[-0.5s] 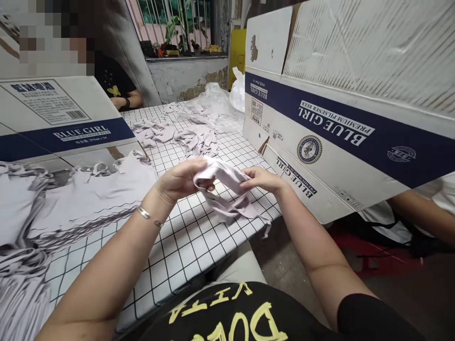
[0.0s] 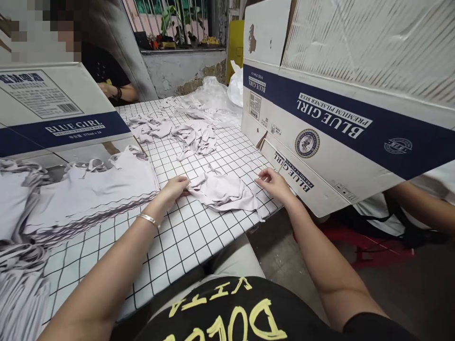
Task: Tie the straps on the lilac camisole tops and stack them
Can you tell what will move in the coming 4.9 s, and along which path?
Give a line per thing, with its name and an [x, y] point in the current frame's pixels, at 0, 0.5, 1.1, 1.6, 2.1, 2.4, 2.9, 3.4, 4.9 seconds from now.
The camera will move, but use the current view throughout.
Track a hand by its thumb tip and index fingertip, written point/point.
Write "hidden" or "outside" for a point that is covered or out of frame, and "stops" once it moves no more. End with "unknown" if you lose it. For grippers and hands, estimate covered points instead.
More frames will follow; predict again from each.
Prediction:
lilac camisole top: [223, 192] [229, 199] [241, 182] [240, 179] [223, 185] [230, 204] [233, 204] [257, 175] [221, 164]
left hand: [192, 178]/[193, 178] [219, 215]/[213, 217] [216, 191]/[218, 190] [199, 177]/[201, 170] [185, 180]/[192, 172] [199, 197]/[193, 189] [197, 210]/[196, 211] [225, 171]/[228, 163] [178, 148]/[173, 151]
right hand: [255, 182]/[259, 178] [265, 207]/[267, 206] [267, 155]/[269, 157] [276, 147]/[277, 148] [282, 153]/[281, 154] [252, 179]/[256, 173] [265, 184]/[260, 184] [279, 140]/[277, 141] [267, 146]/[271, 147]

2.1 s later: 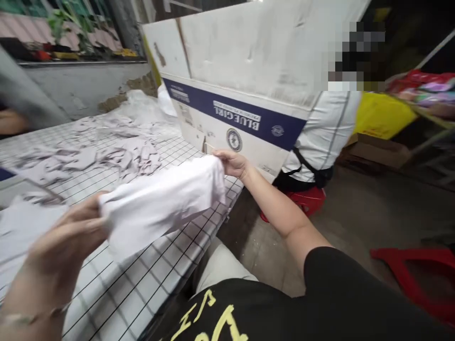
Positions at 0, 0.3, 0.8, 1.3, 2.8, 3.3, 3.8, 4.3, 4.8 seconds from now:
lilac camisole top: [165, 202] [184, 216] [188, 214] [193, 181] [155, 181] [133, 166] outside [150, 218] [173, 225]
left hand: [112, 213]/[125, 200] [147, 224]/[139, 218] [151, 238]/[151, 239] [168, 186]/[170, 177] [88, 181]/[85, 186] [58, 167]/[61, 166] unknown
right hand: [212, 154]/[213, 155] [198, 185]/[202, 177] [211, 185]/[208, 186] [200, 145]/[198, 146] [197, 152]/[202, 151] [176, 114]/[184, 113] [34, 102]/[36, 86] [166, 279]/[167, 279] [213, 204]/[215, 205]

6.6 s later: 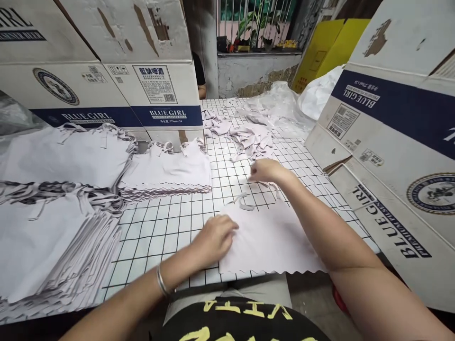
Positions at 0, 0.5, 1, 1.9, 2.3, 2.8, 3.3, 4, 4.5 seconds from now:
lilac camisole top: [267, 239] [264, 226] [265, 231] [266, 243] [277, 239] [268, 243] [262, 248] [267, 243] [262, 244]
left hand: [231, 229]/[240, 227] [234, 246]/[242, 241] unknown
right hand: [247, 184]/[251, 181] [219, 163]/[219, 164] [250, 120]/[251, 111] [258, 204]/[248, 199] [246, 252]/[248, 247] [260, 276]/[255, 288] [266, 231]/[254, 226] [261, 198]/[264, 192] [257, 220]/[264, 210]

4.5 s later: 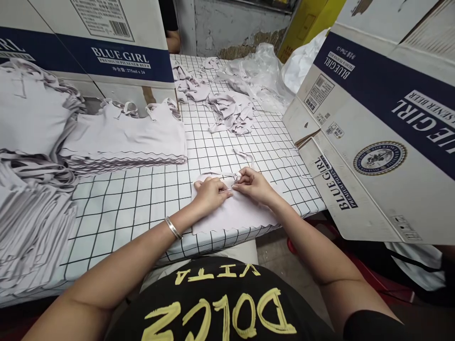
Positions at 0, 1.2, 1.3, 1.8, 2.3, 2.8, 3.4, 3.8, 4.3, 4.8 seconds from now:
lilac camisole top: [237, 208] [236, 209] [236, 209] [236, 209] [236, 209] [233, 202] [245, 178] [268, 53] [234, 177] [227, 174]
left hand: [233, 192]/[228, 196] [233, 195]/[225, 199] [233, 195]/[225, 199] [233, 195]/[225, 199] [232, 197]/[224, 201] [200, 200]/[194, 188] [207, 172]/[201, 168] [234, 22]/[219, 24] [216, 191]/[210, 177] [245, 159]/[244, 158]
right hand: [233, 188]/[240, 179] [229, 188]/[237, 181] [231, 188]/[239, 180] [232, 191]/[239, 185] [228, 190]/[235, 181] [243, 170]/[251, 164] [293, 150]/[302, 152] [325, 76]/[331, 76] [265, 171]/[270, 171] [265, 199]/[267, 197]

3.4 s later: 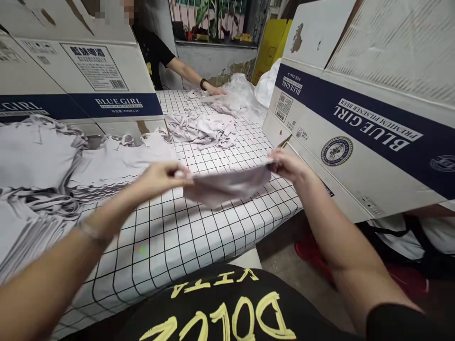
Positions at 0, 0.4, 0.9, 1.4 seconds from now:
lilac camisole top: [229, 185] [229, 91] [223, 187] [217, 185]
left hand: [195, 183]/[190, 181] [198, 79]/[189, 80] [208, 200]/[202, 190] [231, 170]/[230, 169]
right hand: [266, 156]/[274, 157] [277, 99]/[280, 98] [249, 177]/[254, 177] [254, 203]/[257, 201]

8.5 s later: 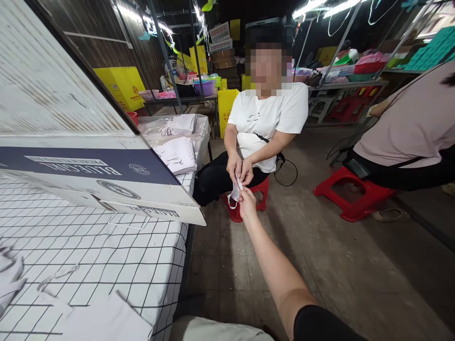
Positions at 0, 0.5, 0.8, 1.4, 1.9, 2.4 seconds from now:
lilac camisole top: [107, 320] [107, 320] outside outside outside outside
lilac camisole top with dangling strap: [235, 193] [228, 195] [199, 199] hidden hidden hidden
right hand: [240, 188]/[241, 189] [238, 206]/[246, 201] outside outside outside outside

